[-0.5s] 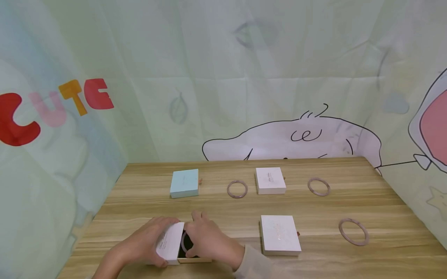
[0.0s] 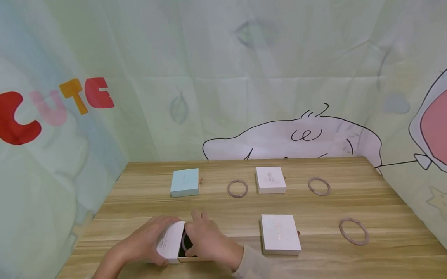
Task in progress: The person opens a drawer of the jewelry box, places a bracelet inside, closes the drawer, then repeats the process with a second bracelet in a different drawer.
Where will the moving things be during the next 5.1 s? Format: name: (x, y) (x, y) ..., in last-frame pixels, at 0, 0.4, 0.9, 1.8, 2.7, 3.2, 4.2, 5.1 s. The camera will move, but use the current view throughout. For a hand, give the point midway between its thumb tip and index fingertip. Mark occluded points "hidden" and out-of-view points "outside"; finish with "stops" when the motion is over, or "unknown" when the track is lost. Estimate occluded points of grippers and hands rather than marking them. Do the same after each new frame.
right hand: (178, 242) (176, 241) (178, 239) (187, 227) (208, 228) (211, 233) (211, 238) (209, 238)

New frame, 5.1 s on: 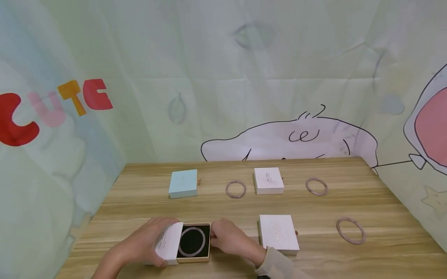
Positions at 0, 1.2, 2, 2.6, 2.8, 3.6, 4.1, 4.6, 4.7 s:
right hand: (208, 239) (202, 238) (199, 239) (198, 240) (197, 241) (196, 240) stops

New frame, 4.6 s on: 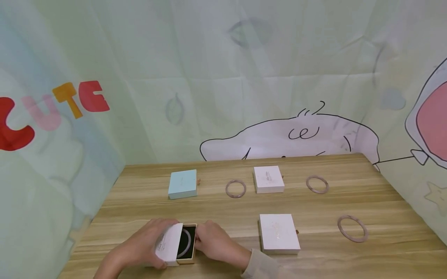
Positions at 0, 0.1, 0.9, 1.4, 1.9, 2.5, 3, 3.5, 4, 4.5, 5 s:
right hand: (193, 242) (192, 242) (191, 242) (190, 242) (187, 243) (185, 243) (184, 242) (183, 243) (182, 243) (179, 243) (177, 242)

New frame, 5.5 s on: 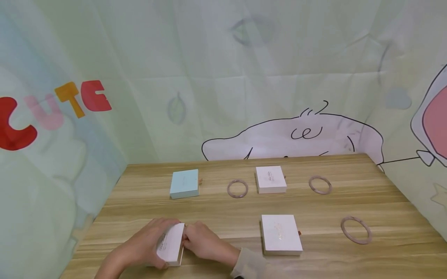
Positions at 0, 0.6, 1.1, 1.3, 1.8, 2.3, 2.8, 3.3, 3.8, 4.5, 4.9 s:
left hand: (168, 240) (168, 242) (175, 235) (177, 228) (177, 213) (177, 195) (178, 180) (180, 175) (185, 178) (187, 181) (187, 182)
right hand: (176, 243) (178, 241) (182, 229) (183, 221) (189, 203) (194, 189) (194, 181) (196, 178) (198, 179) (194, 181) (194, 182)

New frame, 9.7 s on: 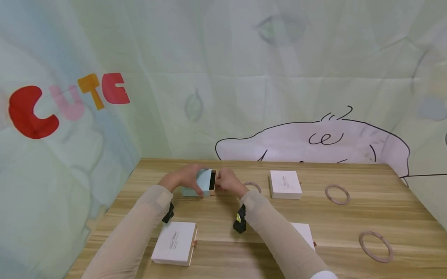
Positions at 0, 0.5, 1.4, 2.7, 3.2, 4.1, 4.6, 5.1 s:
right hand: (210, 183) (211, 184) (212, 183) (215, 183) (216, 184) (217, 183) stops

